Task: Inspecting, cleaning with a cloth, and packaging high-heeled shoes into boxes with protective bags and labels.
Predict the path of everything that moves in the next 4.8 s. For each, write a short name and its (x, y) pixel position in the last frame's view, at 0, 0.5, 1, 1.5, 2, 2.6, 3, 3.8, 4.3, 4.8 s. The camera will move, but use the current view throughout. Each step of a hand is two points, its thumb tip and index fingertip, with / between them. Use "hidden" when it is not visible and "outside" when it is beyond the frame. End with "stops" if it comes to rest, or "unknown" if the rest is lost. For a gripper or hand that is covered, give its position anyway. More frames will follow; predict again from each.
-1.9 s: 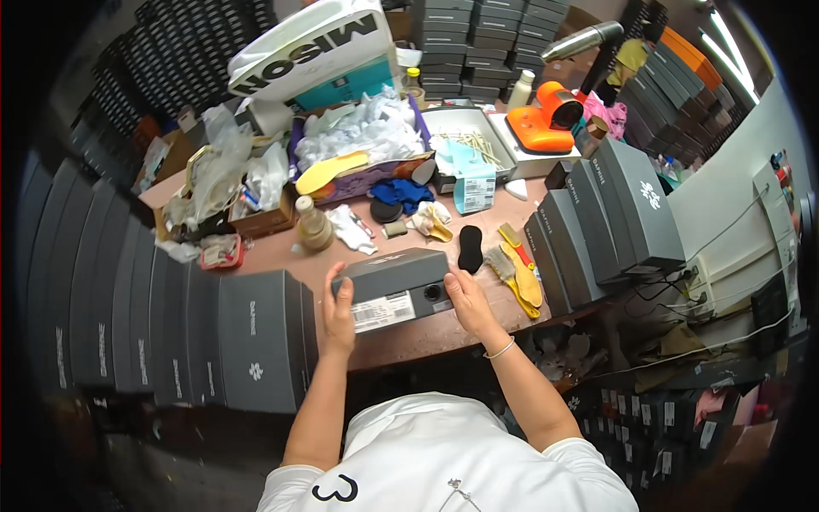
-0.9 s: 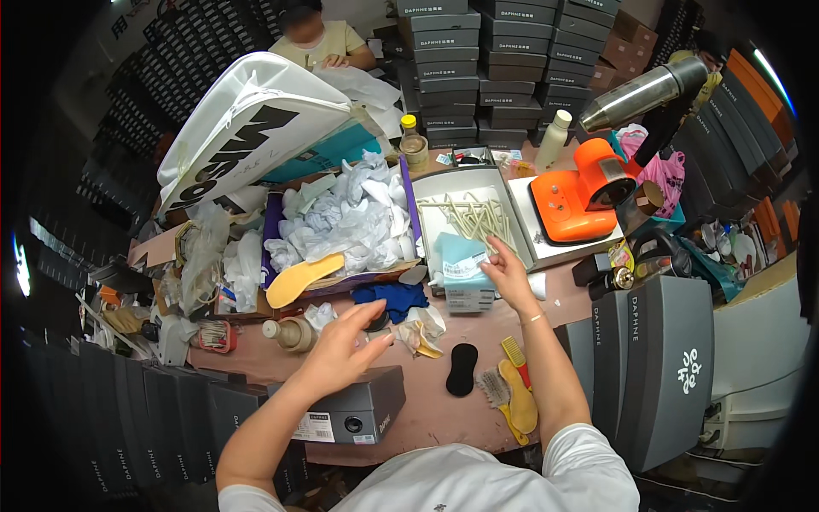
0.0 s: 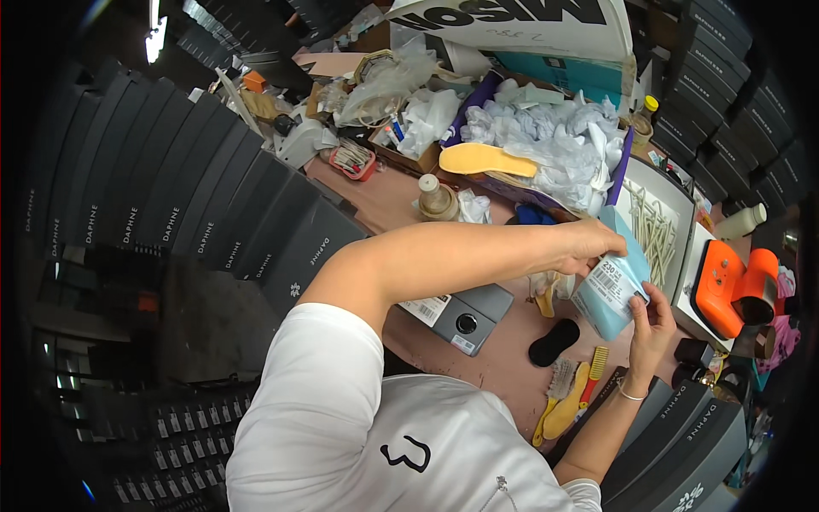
gray shoebox base: (461, 320) (461, 320) (461, 320) (465, 328) (446, 330) (447, 328) (444, 329) (441, 326) stops
gray shoebox lid: (476, 298) (476, 298) (476, 298) (479, 295) (454, 298) (449, 293) (449, 294) (436, 290) (429, 287) (425, 284)
light blue label backing strip: (614, 275) (610, 294) (595, 275) (597, 311) stops
white barcode label: (616, 283) (622, 286) (670, 337) (470, 360) (401, 347) (376, 341) (399, 362) (386, 329) (377, 321) (375, 319)
left hand: (626, 251)/(626, 256) (624, 248)/(622, 258) (581, 221)/(559, 210) (422, 291)/(431, 270) (393, 359)/(419, 298) (392, 368)/(421, 300) (400, 349)/(417, 297) (392, 353)/(419, 299) (399, 356)/(421, 300) (403, 356)/(421, 301)
right hand: (635, 298)/(642, 287) (646, 300)/(652, 295) (683, 350)/(683, 344) (531, 354)/(542, 353) (464, 362)/(480, 361) (441, 361)/(456, 359) (454, 383)/(475, 382) (445, 341)/(462, 340) stops

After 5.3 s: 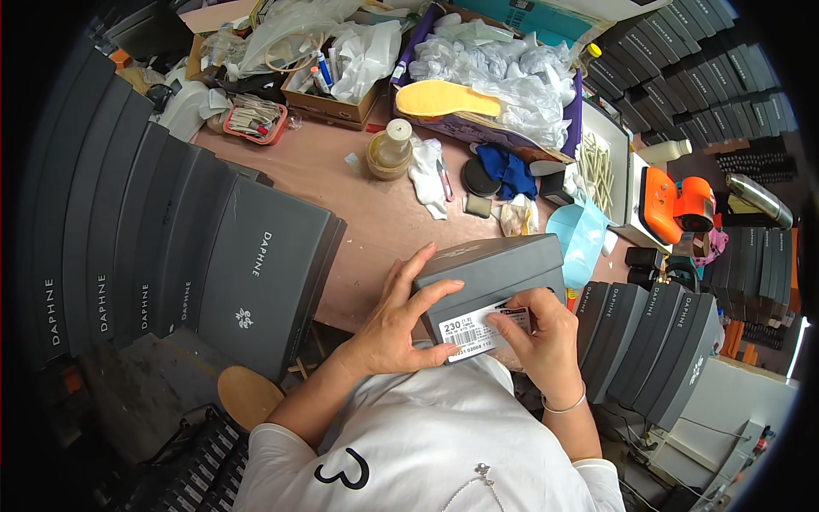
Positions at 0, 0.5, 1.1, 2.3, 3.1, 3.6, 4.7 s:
gray shoebox base: (491, 301) (495, 294) (478, 327) (457, 287) stops
gray shoebox lid: (488, 262) (499, 265) (492, 306) (281, 252) stops
pink glitter high-heeled shoe: hidden hidden hidden (496, 272) (412, 267) (418, 319) (382, 328)
white shoe toe insert: hidden hidden hidden hidden hidden (421, 315) (384, 308)
left hand: (450, 350)/(457, 285) (453, 340)/(458, 275) (425, 323)/(423, 286) (468, 295)/(497, 269) (405, 266)/(417, 266) (383, 293)/(428, 308) (380, 315)/(390, 316)
right hand: (492, 319)/(514, 309) (496, 356)/(516, 302) (534, 364)/(537, 320) (507, 277)/(507, 281) (469, 261)/(473, 247) (442, 333)/(438, 316) (459, 245)/(461, 230)

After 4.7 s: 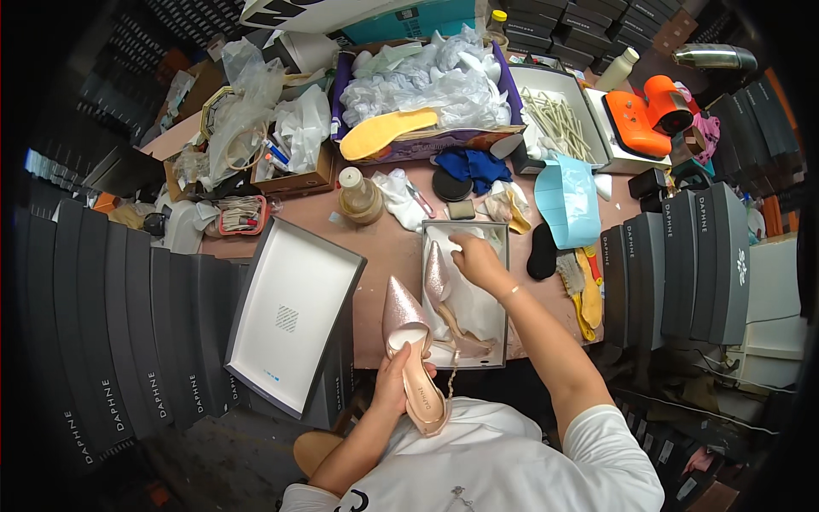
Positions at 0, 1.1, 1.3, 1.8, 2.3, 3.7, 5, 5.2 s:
pink glitter high-heeled shoe: (412, 355) (434, 358) (435, 361) (410, 339) (409, 336) (366, 276) stops
pink glitter high-heeled shoe: (447, 303) (447, 303) (447, 303) (447, 303) (447, 303) (443, 295) (383, 341) (386, 340)
white protective shoe bag: (476, 298) (476, 298) (476, 298) (474, 281) (474, 300) (476, 277) (458, 302) (468, 291)
white shoe toe insert: (407, 337) hidden hidden (405, 329) (410, 316) (369, 262) stops
left hand: (403, 344)/(415, 341) (425, 338)/(426, 333) (418, 341)/(432, 341) (403, 341)/(409, 336) (395, 332)/(423, 332) (429, 319)/(424, 303) (379, 320)/(406, 328) (380, 318)/(409, 328)
right hand: (453, 253)/(450, 240) (437, 312)/(425, 283) (424, 317)/(397, 284) (473, 308)/(475, 308) (457, 244)/(452, 233) (457, 348)/(467, 346) (473, 304)/(473, 285) (497, 257)/(502, 240)

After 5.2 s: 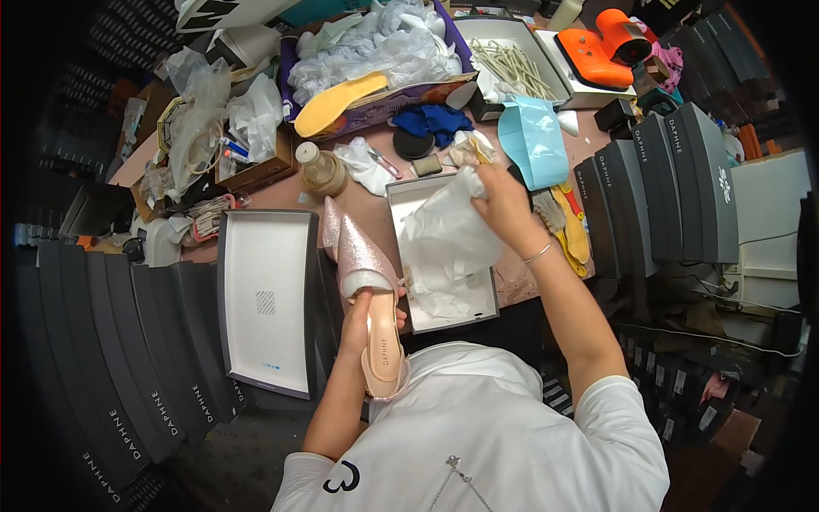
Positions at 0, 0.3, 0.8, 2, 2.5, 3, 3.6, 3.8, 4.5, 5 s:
pink glitter high-heeled shoe: (333, 230) (333, 230) (333, 230) (333, 230) (333, 230) (333, 230) (348, 251) (373, 271) (404, 305) (423, 308)
pink glitter high-heeled shoe: (375, 307) (388, 301) (435, 297) (421, 260) (433, 288) (455, 307) (441, 256) (445, 251) (466, 277) (437, 239)
white protective shoe bag: (448, 241) (438, 225) stops
white shoe toe insert: (346, 232) (346, 232) (346, 232) (346, 232) (346, 232) (346, 232) (344, 234) (366, 251) hidden hidden
crumpled white paper wad: hidden hidden hidden (412, 116) (441, 280) (442, 290) hidden hidden hidden hidden
blue cloth: (433, 123) (433, 123) (433, 123) (466, 119) (455, 127) stops
left hand: (364, 285)/(396, 290) (383, 285)/(414, 289) (414, 277)/(458, 285) (401, 253)/(446, 257) (405, 265)/(449, 268) (441, 285)/(470, 299) (355, 262)/(342, 264) (368, 284)/(357, 275) (423, 306)/(442, 341) (427, 313)/(451, 334)
right hand: (473, 204)/(475, 185) (434, 281)/(435, 244) (437, 252)/(426, 210) (422, 118)/(423, 115) (450, 287)/(448, 266) (447, 280)/(454, 234) (439, 295)/(453, 267) (453, 304)/(456, 267) (478, 327)/(459, 309) (452, 272)/(452, 239)

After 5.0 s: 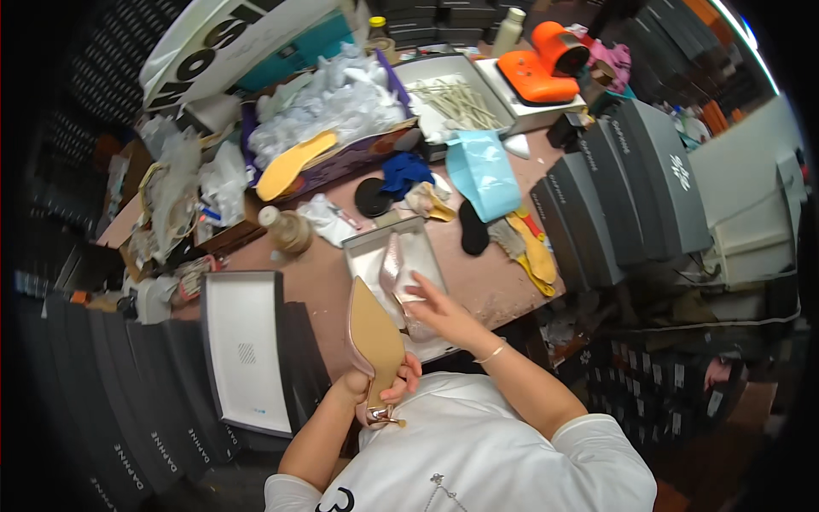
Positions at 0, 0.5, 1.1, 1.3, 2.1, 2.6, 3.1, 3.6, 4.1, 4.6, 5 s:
pink glitter high-heeled shoe: (376, 348) (414, 352) (392, 359) (386, 356) (372, 372) (367, 369) (355, 371) (355, 369) (362, 371) (361, 387) (362, 376)
stained white and yellow cloth: (430, 202) (430, 202) (448, 218) (437, 276) (360, 385) (369, 380) (358, 261) (282, 222) (395, 200) (279, 225) (369, 388)
clear plastic bottle with white cap: (283, 227) (283, 227) (283, 227) (283, 227) (283, 227) (283, 227) (283, 227) (283, 232) (345, 198) (282, 234) (284, 224)
left hand: (389, 353)/(417, 370) (411, 307)/(428, 303) (374, 323)/(403, 319) (369, 313)/(399, 308) (354, 338)/(378, 319) (345, 337)/(367, 317) (325, 337)/(349, 316) (328, 341)/(351, 325) (332, 341)/(362, 329) (324, 361)/(356, 345) (334, 346)/(362, 330)
right hand: (409, 312)/(409, 281) (466, 248)/(463, 239) (442, 210)/(434, 207) (431, 284)/(423, 271) (372, 378)/(367, 374) (370, 365)/(369, 357) (347, 259)/(343, 256) (291, 228)/(267, 213) (382, 187)/(392, 176) (287, 223)/(268, 204) (383, 377)/(372, 372)

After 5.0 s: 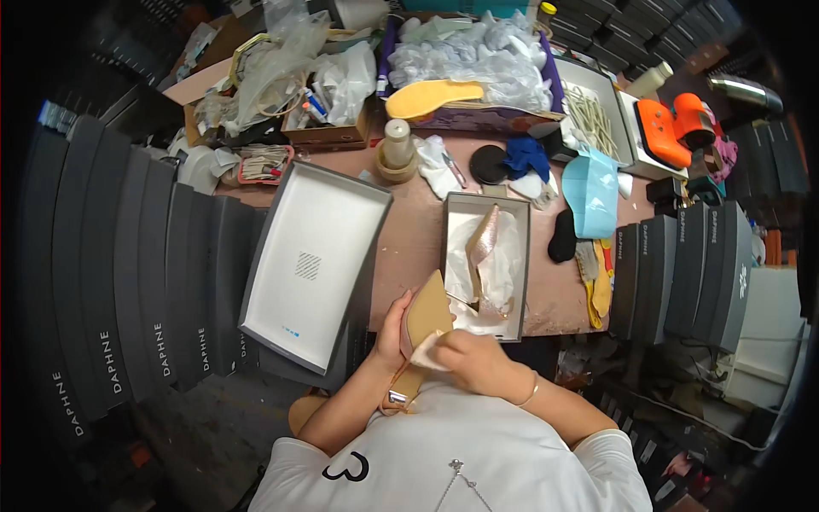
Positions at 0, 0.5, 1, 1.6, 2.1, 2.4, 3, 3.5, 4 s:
pink glitter high-heeled shoe: (421, 334) (456, 340) (456, 339) (451, 346) (443, 341) (445, 345) (424, 294) (431, 256) (431, 256)
pink glitter high-heeled shoe: (484, 262) (484, 262) (484, 262) (484, 262) (484, 262) (484, 262) (487, 252) (472, 257) (454, 313)
stained white and yellow cloth: (430, 351) (435, 347) (423, 339) (459, 266) (442, 322) (456, 284) (475, 285) (503, 344) (466, 285)
left hand: (406, 294)/(439, 288) (436, 299)/(460, 286) (430, 303)/(453, 290) (427, 299)/(451, 287) (418, 292)/(450, 295) (417, 293)/(450, 300) (401, 245)/(416, 231) (423, 233)/(468, 238) (445, 262)/(477, 266)
right hand: (449, 345)/(443, 336) (452, 331)/(457, 328) (435, 330)/(442, 325) (442, 301)/(451, 298) (443, 339)/(448, 333) (442, 342)/(447, 335) (468, 293)/(475, 287) (496, 345)/(491, 343) (472, 289)/(477, 281)

